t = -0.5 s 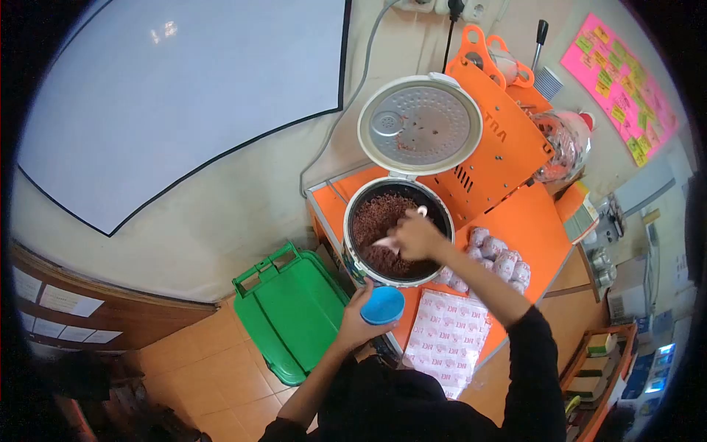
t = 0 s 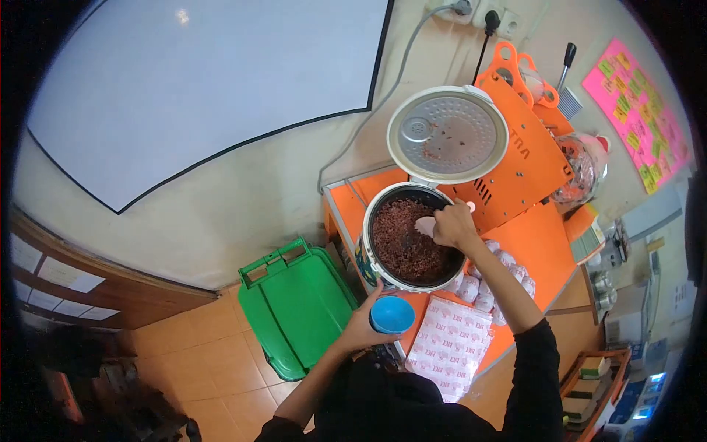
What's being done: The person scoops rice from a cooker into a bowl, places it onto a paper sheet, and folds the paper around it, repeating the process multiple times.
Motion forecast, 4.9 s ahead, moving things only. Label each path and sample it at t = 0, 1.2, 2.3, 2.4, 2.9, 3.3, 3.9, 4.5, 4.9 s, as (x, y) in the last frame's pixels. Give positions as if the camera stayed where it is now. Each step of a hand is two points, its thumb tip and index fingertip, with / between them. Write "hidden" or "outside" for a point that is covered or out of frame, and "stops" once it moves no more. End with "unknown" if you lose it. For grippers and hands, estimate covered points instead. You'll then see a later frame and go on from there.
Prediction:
small blue bowl: (391, 315) (379, 302) (409, 222) (410, 220) (400, 217) (396, 217) (422, 231) (422, 233) (409, 234)
pink rice paddle: (435, 223) (416, 250) (431, 225) (428, 226) (416, 247) (405, 254) (457, 230) (476, 233) (433, 241)
left hand: (401, 338)/(380, 281) (388, 325)/(367, 274) (415, 246)/(397, 188) (417, 245)/(405, 193) (405, 234)/(391, 193) (398, 232)/(381, 194) (425, 233)/(408, 212) (422, 242)/(409, 217) (417, 258)/(400, 218)
right hand: (438, 232)/(443, 227) (418, 246)/(419, 248) (432, 233)/(435, 225) (424, 238)/(429, 231) (423, 250)/(429, 241) (411, 256)/(417, 251) (457, 245)/(463, 249) (478, 250)/(483, 240) (433, 257)/(426, 247)

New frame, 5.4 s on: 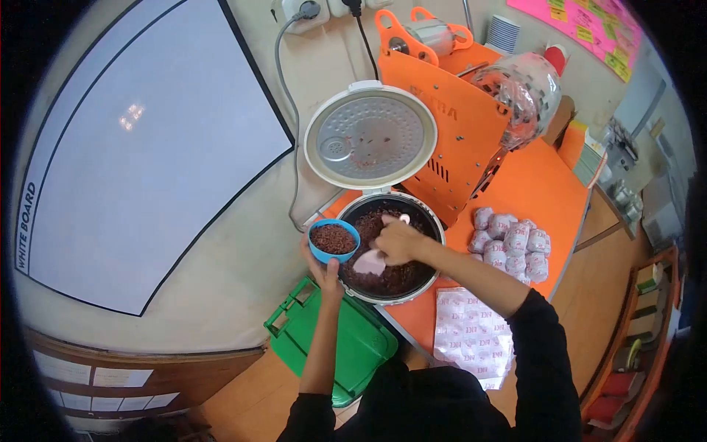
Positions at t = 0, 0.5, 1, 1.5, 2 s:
small blue bowl: (333, 241) (337, 246) (377, 255) (366, 259) (443, 313)
pink rice paddle: (377, 255) (403, 228) (420, 243) (387, 264) (414, 273)
left hand: (329, 258)/(313, 240) (333, 257)/(325, 240) (367, 257)/(366, 241) (381, 271)/(355, 249) (457, 338)/(422, 297)
right hand: (387, 258)/(388, 250) (417, 231)/(421, 230) (437, 256)/(439, 247) (398, 262)/(392, 263) (469, 296)/(439, 305)

